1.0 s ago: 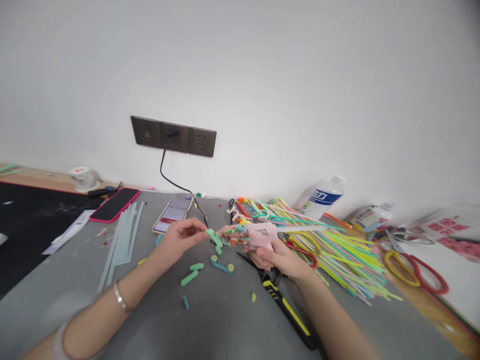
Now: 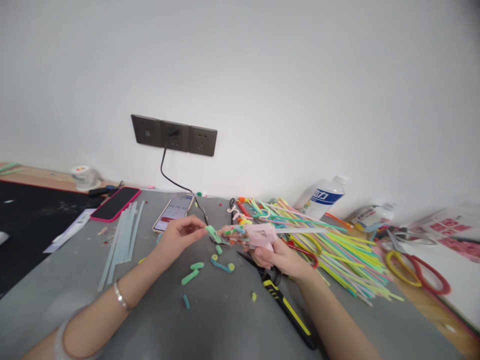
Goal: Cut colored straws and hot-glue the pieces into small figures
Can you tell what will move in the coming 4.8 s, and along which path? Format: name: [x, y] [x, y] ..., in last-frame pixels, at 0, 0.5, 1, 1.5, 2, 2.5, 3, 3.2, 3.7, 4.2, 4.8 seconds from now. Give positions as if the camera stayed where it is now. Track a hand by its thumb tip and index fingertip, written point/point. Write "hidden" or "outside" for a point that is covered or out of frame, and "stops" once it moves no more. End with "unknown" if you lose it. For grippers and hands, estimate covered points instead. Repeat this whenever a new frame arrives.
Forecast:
pink hot glue gun: [258, 236] [258, 226] [241, 203] [236, 211] stops
thick mint green craft piece: [214, 235] [210, 228] [204, 218] [205, 220] [211, 227] [211, 229] [214, 233] [216, 237] [219, 244] stops
tiny yellow craft piece: [254, 296] [254, 296] [254, 296] [254, 296] [249, 269] [243, 244] [238, 221] [236, 225] [234, 232] [231, 238] [225, 245]
left hand: [209, 231]/[205, 233] [207, 224]/[201, 225] [200, 215]/[195, 218] [202, 218]/[196, 219] [207, 224]/[201, 225] [207, 226]/[202, 227] [209, 230]/[206, 232] [210, 232]/[208, 237] [214, 240]/[214, 243] [215, 242]/[215, 245] [217, 244]/[215, 249]
right hand: [255, 250]/[251, 252] [254, 235]/[250, 239] [244, 212]/[245, 203] [253, 230]/[251, 228] [263, 299]/[256, 302] [255, 293]/[252, 297] [237, 224]/[239, 225] [235, 226]/[238, 226] [235, 232]/[237, 235] [231, 238]/[231, 243] [225, 244]/[229, 250]

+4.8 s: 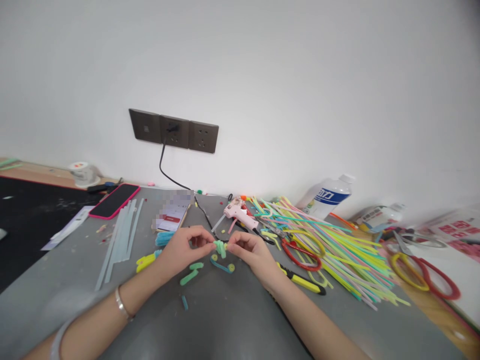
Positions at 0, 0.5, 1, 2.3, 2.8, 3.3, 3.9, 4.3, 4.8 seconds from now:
thick mint green craft piece: [220, 248] [221, 249] [220, 248] [220, 250] [221, 250] [221, 249] [220, 239] [219, 241] [204, 239]
left hand: [217, 245]/[214, 249] [217, 246]/[214, 250] [216, 246]/[213, 250] [216, 248]/[209, 254] [216, 248]/[209, 255] [216, 248]/[209, 254] [214, 238]/[208, 244] [215, 239]/[209, 245] [201, 234]/[198, 239]
right hand: [225, 245]/[230, 250] [225, 246]/[230, 251] [224, 247]/[230, 252] [222, 250]/[231, 254] [222, 252]/[233, 256] [224, 250]/[233, 256] [222, 248]/[227, 246] [221, 250]/[226, 247] [225, 246]/[233, 228]

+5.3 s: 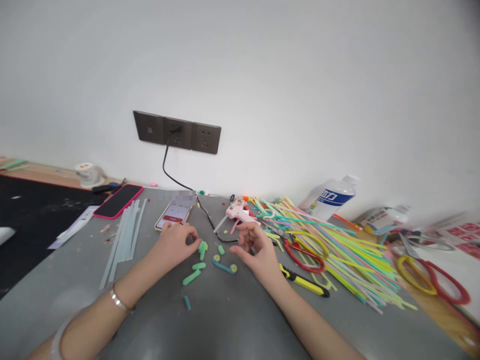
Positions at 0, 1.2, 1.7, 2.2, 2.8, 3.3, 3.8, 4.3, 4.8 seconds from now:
short mint green craft piece: [221, 249] hidden [224, 251] [222, 253] [224, 255] [222, 258] [220, 261] [220, 260] [220, 253]
left hand: [199, 237]/[195, 243] [217, 249]/[199, 255] [218, 251]/[209, 251] [220, 251]/[219, 251] [221, 254]/[220, 256] [218, 263]/[217, 266] [218, 259]/[218, 265] [217, 258]/[214, 262] [215, 253]/[214, 258]
right hand: [229, 245]/[237, 230] [228, 255]/[219, 254] [231, 249]/[226, 252] [226, 249]/[224, 255] [224, 251]/[224, 256] [220, 259]/[219, 264] [221, 257]/[220, 259] [220, 257]/[221, 259] [241, 233]/[238, 230]

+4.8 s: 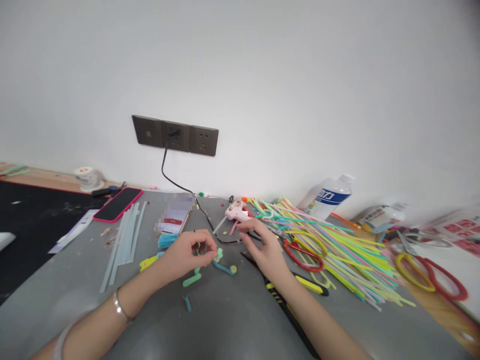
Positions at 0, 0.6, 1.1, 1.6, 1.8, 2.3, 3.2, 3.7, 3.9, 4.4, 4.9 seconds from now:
pink hot glue gun: [238, 212] [248, 206] [268, 215] [262, 231] [260, 233] [258, 234] [259, 236] [258, 236] [258, 237] [261, 227] [241, 212]
short mint green craft piece: [219, 254] [214, 240] [210, 234] [210, 232] [210, 234] [211, 235] [210, 233] [210, 232] [210, 232] [207, 230] [201, 221]
left hand: [215, 254]/[213, 259] [212, 241]/[207, 247] [211, 234]/[203, 241] [210, 233]/[203, 237] [210, 234]/[203, 239] [207, 234]/[203, 240] [206, 234]/[203, 240] [206, 233]/[203, 239] [206, 232]/[203, 238] [205, 230]/[201, 234] [202, 222]/[197, 227]
right hand: [240, 234]/[237, 231] [256, 214]/[252, 206] [269, 229]/[277, 249] [267, 247]/[271, 265] [265, 249]/[269, 265] [262, 249]/[267, 264] [261, 250]/[251, 257] [261, 251]/[251, 258] [259, 252]/[251, 258] [264, 239]/[262, 250] [247, 224]/[244, 211]

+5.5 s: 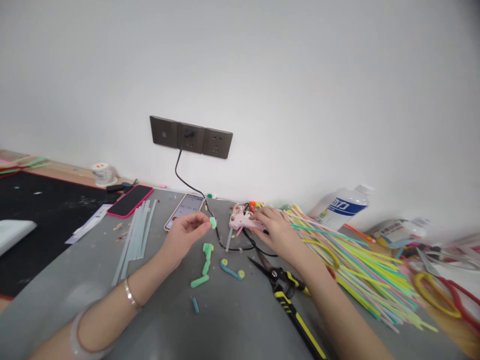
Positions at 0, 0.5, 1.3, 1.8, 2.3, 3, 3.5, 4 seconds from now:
short mint green craft piece: [213, 222] [212, 222] [216, 226] [218, 229] stops
slim mint green craft piece: [206, 268] [207, 274] [241, 241] [240, 238] [242, 239] [253, 232] [253, 231] [256, 226]
right hand: [252, 228]/[249, 223] [209, 271]/[208, 273] [242, 240]/[242, 238] [241, 241]/[244, 241] [240, 243]/[243, 237] [246, 235]/[241, 232] [248, 235]/[238, 234] [254, 231]/[243, 242]

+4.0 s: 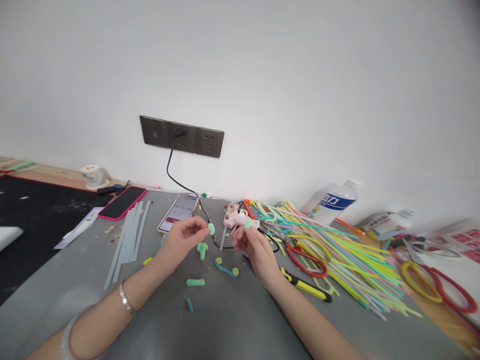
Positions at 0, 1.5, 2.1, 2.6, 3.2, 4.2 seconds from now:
short mint green craft piece: [211, 229] [211, 229] [212, 229] [217, 237] [220, 243] [221, 244]
slim mint green craft piece: [247, 224] [211, 291] [218, 261] [234, 236] [228, 245] [225, 247]
left hand: [211, 230]/[206, 234] [212, 230]/[206, 234] [211, 230]/[206, 234] [213, 237]/[209, 243] [215, 242]/[214, 249] [217, 244]/[215, 250]
right hand: [246, 228]/[236, 240] [208, 297]/[212, 280] [220, 262]/[221, 262] [234, 236]/[233, 236] [227, 244]/[230, 243] [224, 246]/[228, 246]

